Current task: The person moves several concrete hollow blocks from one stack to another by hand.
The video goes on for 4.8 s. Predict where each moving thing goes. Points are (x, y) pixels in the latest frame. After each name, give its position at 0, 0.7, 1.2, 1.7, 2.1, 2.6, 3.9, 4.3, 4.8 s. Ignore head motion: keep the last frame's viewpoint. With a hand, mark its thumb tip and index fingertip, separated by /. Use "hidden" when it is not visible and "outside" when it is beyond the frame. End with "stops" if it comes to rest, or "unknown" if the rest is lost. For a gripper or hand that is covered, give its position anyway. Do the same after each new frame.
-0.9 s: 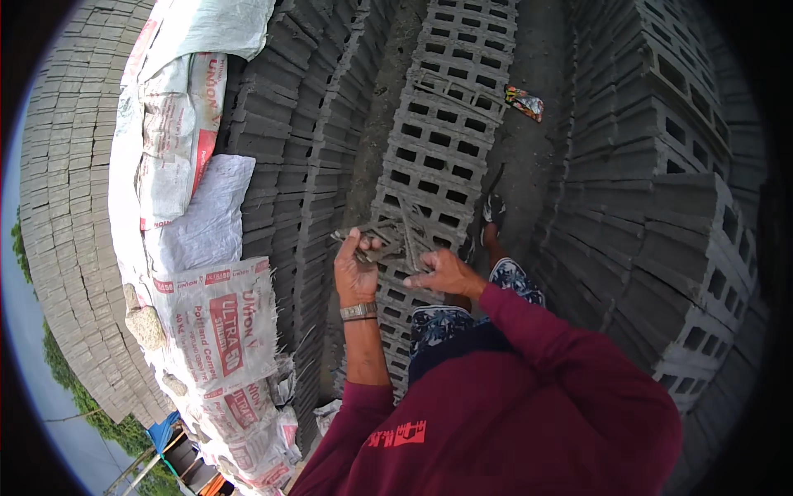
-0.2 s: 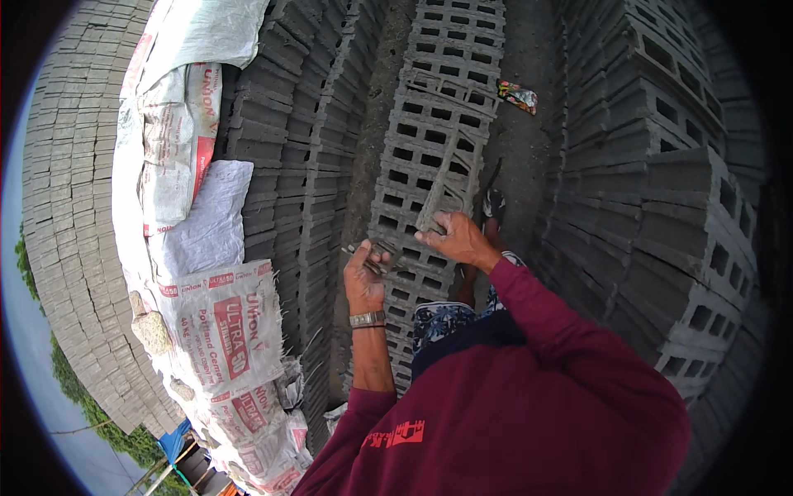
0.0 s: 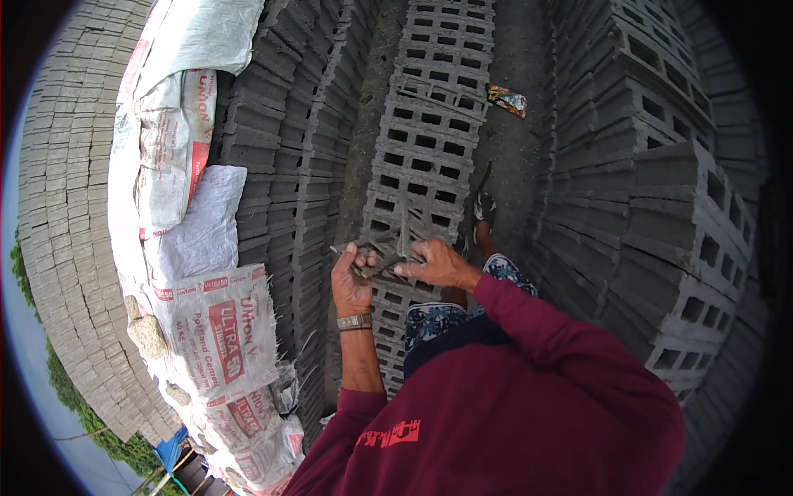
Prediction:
bundle of cement-coated metal block frames: (388, 255) (417, 251) (443, 220) (453, 41) (623, 19) (677, 77) (668, 76) (669, 72) (665, 83)
left hand: (351, 249)/(358, 256) (394, 249)/(406, 243) (432, 237)/(471, 227) (449, 14)/(463, 4) (570, 6)/(568, 20) (637, 43)/(608, 38) (639, 70)/(647, 64) (635, 52)/(627, 34) (641, 59)/(601, 68)
right hand: (400, 275)/(412, 265) (408, 259)/(415, 244) (434, 216)/(431, 218) (474, 54)/(483, 52) (659, 31)/(659, 32) (695, 96)/(701, 105) (700, 127)/(702, 120) stops

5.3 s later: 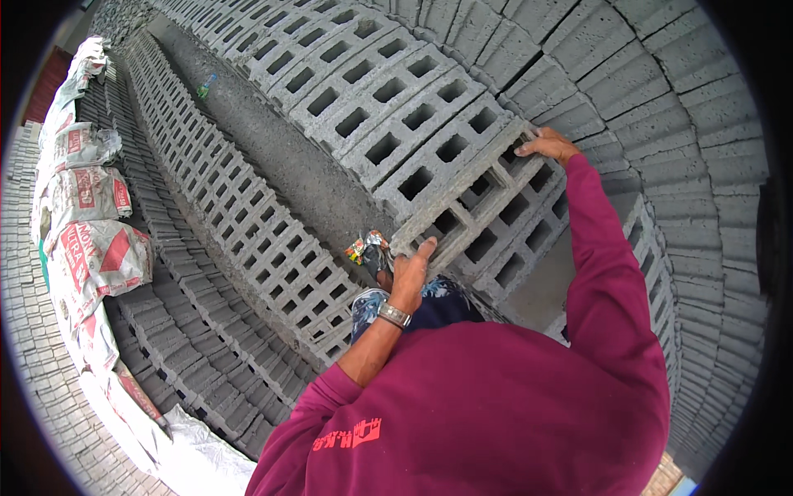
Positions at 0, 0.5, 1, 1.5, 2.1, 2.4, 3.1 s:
bundle of cement-coated metal block frames: (468, 198) (478, 194) (387, 144) (250, 81) (193, 51) (159, 61) (90, 59)
stack of gray three-hole block frames: (471, 202) (469, 200) (322, 129) (195, 65) (166, 38) (129, 54) (76, 55)
left hand: (435, 238)/(431, 250) (441, 242)/(438, 257) (311, 178)/(312, 202) (201, 123)/(210, 132) (157, 92)/(164, 98) (133, 100)/(139, 103) (72, 95)/(76, 96)
right hand: (526, 151)/(534, 136) (528, 144)/(526, 130) (474, 108)/(479, 106) (307, 31)/(317, 31) (230, 8)/(237, 8) (186, 19)/(192, 19) (108, 24)/(113, 23)

